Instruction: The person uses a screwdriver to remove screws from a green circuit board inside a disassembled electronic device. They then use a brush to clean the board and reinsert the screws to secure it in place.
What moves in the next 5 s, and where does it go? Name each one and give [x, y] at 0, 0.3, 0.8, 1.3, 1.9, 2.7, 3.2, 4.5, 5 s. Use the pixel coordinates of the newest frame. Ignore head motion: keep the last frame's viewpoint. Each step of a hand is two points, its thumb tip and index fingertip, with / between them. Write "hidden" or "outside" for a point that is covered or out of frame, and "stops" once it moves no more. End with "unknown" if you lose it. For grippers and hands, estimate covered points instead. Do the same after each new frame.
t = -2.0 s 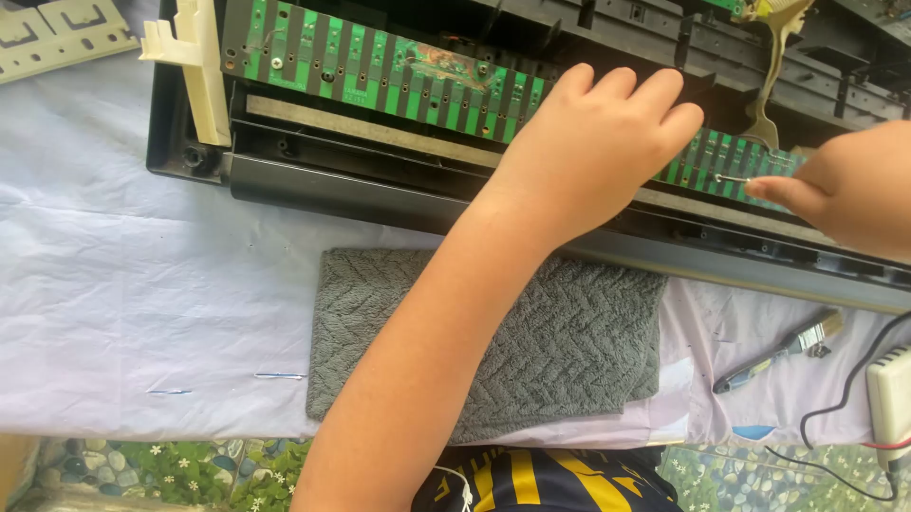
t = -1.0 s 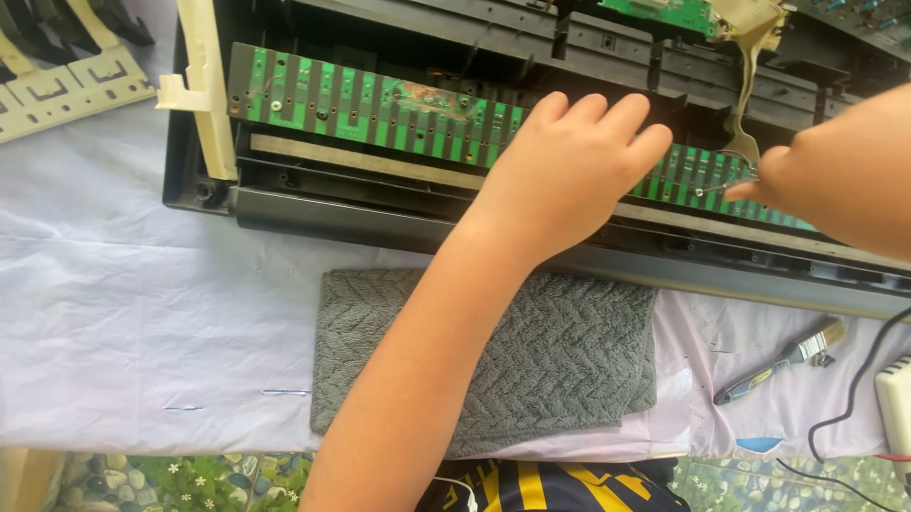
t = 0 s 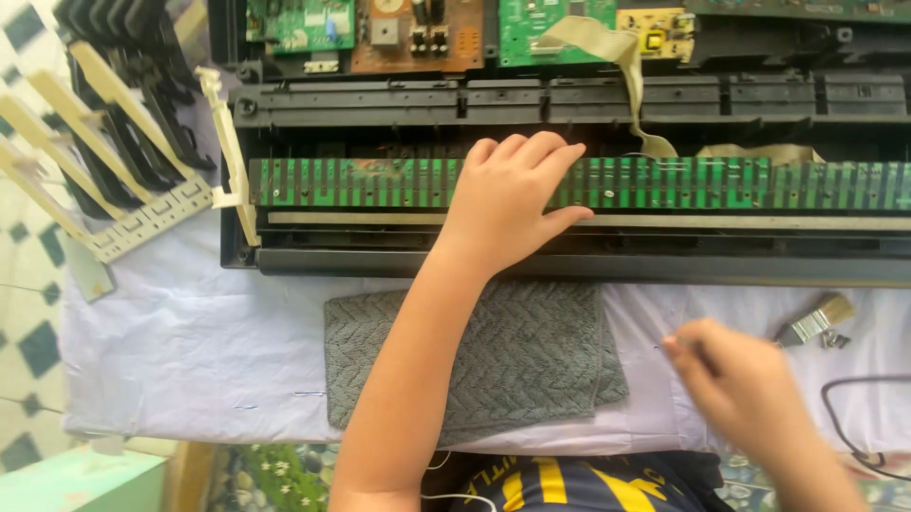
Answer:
clear-handled tester screwdriver: [666, 346] [653, 323] [626, 278] [626, 202] [623, 194] [612, 195] hidden [618, 195] [650, 189]
left hand: [588, 211]/[577, 152] [586, 209]/[582, 162] [589, 214]/[582, 165] [591, 212]/[583, 161] [590, 211]/[582, 160] [586, 212]/[577, 162] [587, 208]/[573, 164] [587, 209]/[568, 168] [587, 208]/[563, 175]
right hand: [671, 353]/[679, 355] [644, 396]/[656, 378] [675, 320]/[657, 284] [681, 210]/[704, 238] [701, 206]/[708, 239] [669, 182]/[693, 212] [720, 178]/[691, 192] [656, 172]/[688, 179] [733, 165]/[708, 186]

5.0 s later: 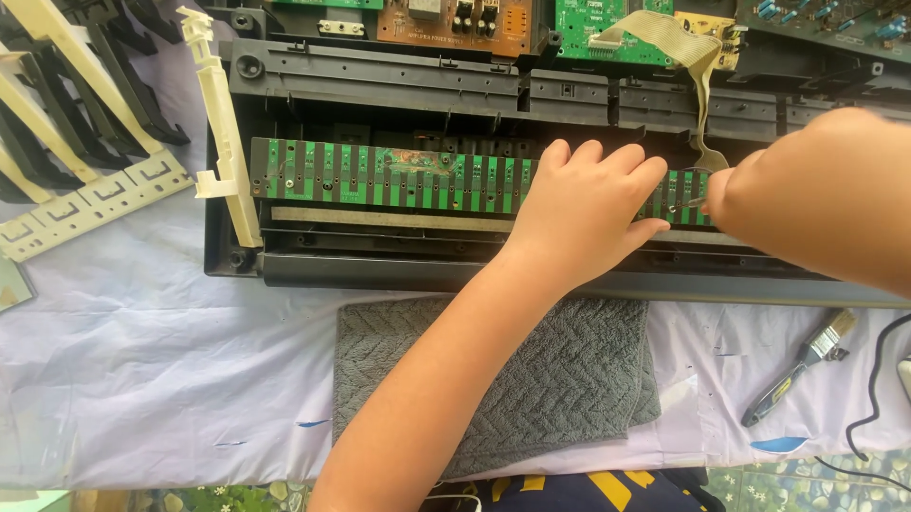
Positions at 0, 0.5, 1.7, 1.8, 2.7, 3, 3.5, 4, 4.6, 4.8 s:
clear-handled tester screwdriver: [700, 202] [698, 200] [719, 201] [761, 241] [689, 350] [689, 350] [689, 350] [689, 350] [689, 350] [747, 362]
left hand: [657, 224]/[638, 188] [662, 222]/[637, 189] [677, 221]/[654, 176] [690, 207]/[676, 161] outside outside/[816, 417] outside/[805, 507] [694, 234]/[677, 174] [716, 240]/[737, 191] [750, 390]/[753, 365]
right hand: [809, 186]/[780, 206] [766, 162]/[786, 201] [738, 222]/[760, 255] [777, 296]/[743, 279] [884, 430]/[849, 378] [853, 415]/[807, 359] [849, 414]/[817, 381] [835, 430]/[803, 412] [822, 430]/[787, 418] [842, 441]/[809, 431]

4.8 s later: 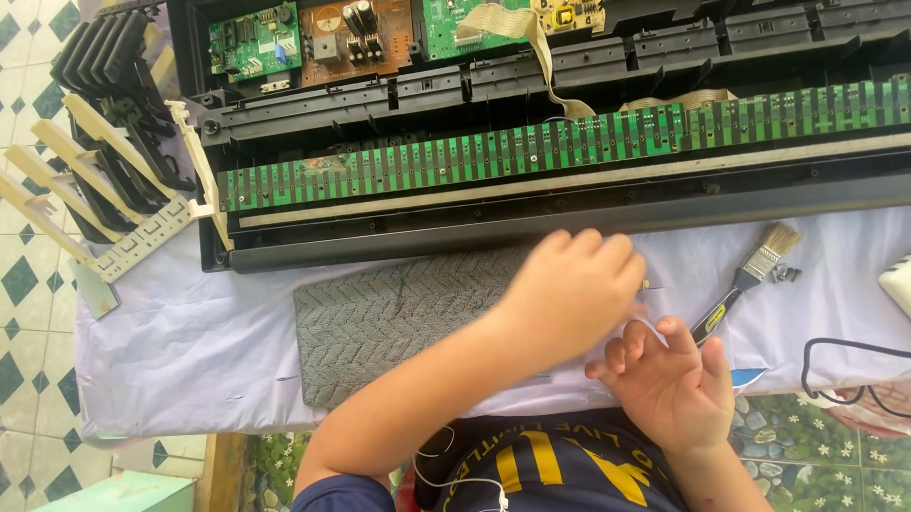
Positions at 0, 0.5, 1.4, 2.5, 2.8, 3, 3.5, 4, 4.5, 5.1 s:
clear-handled tester screwdriver: [643, 286] [504, 170] hidden hidden hidden hidden hidden hidden hidden hidden
left hand: [635, 308]/[619, 280] [502, 115]/[522, 83] [532, 50]/[522, 118] [574, 83]/[556, 104] [574, 26]/[577, 56] [590, 35]/[611, 70] [597, 32]/[566, 126] [604, 15]/[551, 83] [586, 67]/[506, 102] [591, 44]/[576, 99]
right hand: [715, 340]/[663, 329] [717, 352]/[668, 355] [724, 355]/[675, 365] [530, 49]/[503, 99] [537, 19]/[504, 60] [542, 31]/[516, 46] [735, 73]/[691, 37] [725, 58]/[673, 44] [679, 53]/[631, 64] [710, 75]/[644, 72]

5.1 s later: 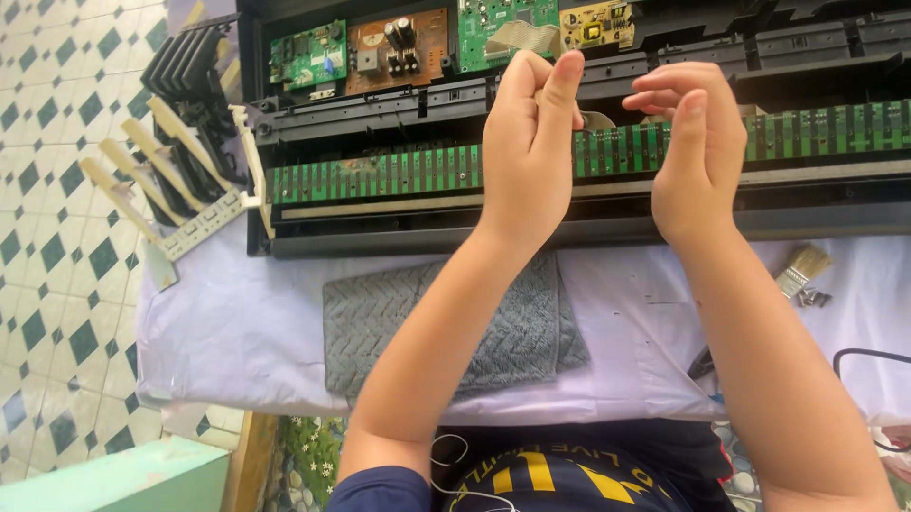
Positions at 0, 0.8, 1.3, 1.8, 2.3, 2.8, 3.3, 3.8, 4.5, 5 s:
clear-handled tester screwdriver: hidden [546, 151] [546, 152] [546, 152] [517, 133] [531, 150] [542, 164] hidden hidden hidden
left hand: [569, 62]/[564, 113] [536, 30]/[508, 110] [541, 53]/[555, 111] [516, 43]/[507, 107] [547, 43]/[505, 102] [567, 65]/[544, 138] [525, 62]/[506, 130] [577, 86]/[518, 121] [546, 68]/[538, 121] [574, 51]/[562, 136]
right hand: [697, 92]/[643, 88] [695, 90]/[635, 95] [696, 90]/[634, 95] [713, 80]/[642, 93] [696, 79]/[629, 97] [713, 84]/[633, 100] [711, 80]/[633, 99] [691, 81]/[623, 103] [710, 82]/[630, 103] [712, 81]/[629, 102]

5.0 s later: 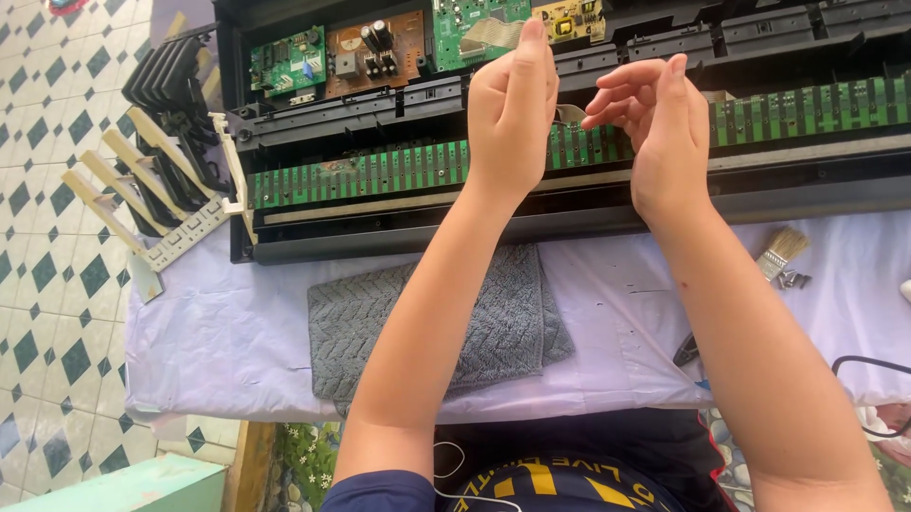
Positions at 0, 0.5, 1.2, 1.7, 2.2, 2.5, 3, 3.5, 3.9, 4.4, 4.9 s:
clear-handled tester screwdriver: hidden hidden hidden [496, 138] [484, 117] [486, 112] [538, 92] [489, 63] [483, 63] [460, 69] [454, 84]
small silver screw: hidden hidden hidden hidden hidden hidden hidden hidden hidden [810, 264] [640, 98]
left hand: [537, 32]/[532, 119] [530, 33]/[509, 100] [554, 67]/[505, 121] [503, 27]/[461, 76] outside/[411, 61] outside/[407, 55] [504, 8]/[516, 17] outside [422, 1]/outside outside [429, 3]/outside
right hand: [678, 61]/[601, 87] [675, 53]/[603, 84] [673, 54]/[605, 86] [536, 176]/[522, 130] [543, 184]/[549, 140] [539, 180]/[541, 135] [796, 310]/[803, 278] [783, 294]/[783, 275] [776, 287]/[781, 282] [827, 275]/[826, 271] [656, 106]/[648, 97]

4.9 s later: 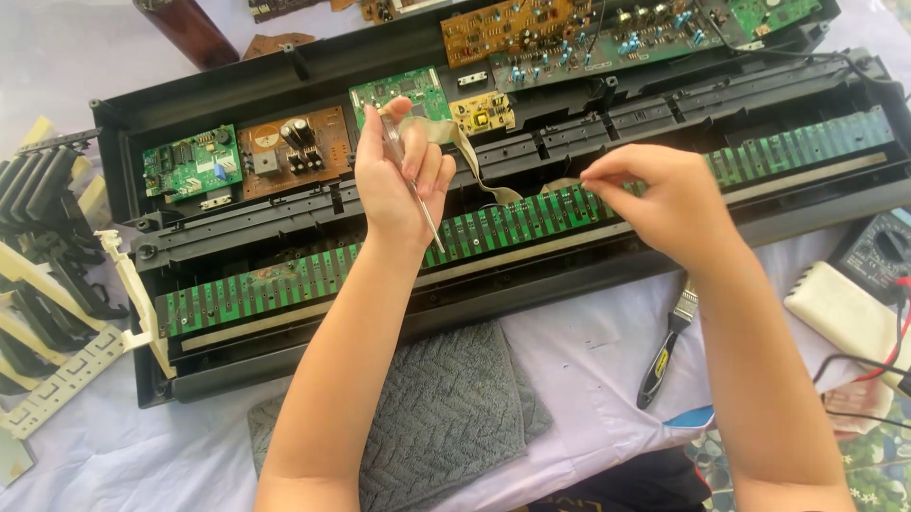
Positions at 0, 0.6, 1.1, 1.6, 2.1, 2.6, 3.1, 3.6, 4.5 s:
clear-handled tester screwdriver: [407, 182] [497, 226] [493, 283] [593, 375] [585, 365] [589, 363] [588, 363] [588, 364] [682, 238]
left hand: [373, 110]/[412, 105] [501, 148]/[522, 174] [529, 162]/[529, 198] [656, 369]/[639, 393] [655, 356]/[645, 384] [658, 354]/[632, 381] [658, 352]/[636, 379] [654, 352]/[627, 374] [637, 254]/[628, 217]
right hand: [593, 186]/[585, 180] [585, 183]/[582, 182] [579, 189]/[584, 191] [585, 191]/[580, 192] [581, 196]/[576, 190] [586, 200]/[576, 187] [588, 200]/[576, 187] [730, 121]/[723, 118] [744, 225]/[702, 217]

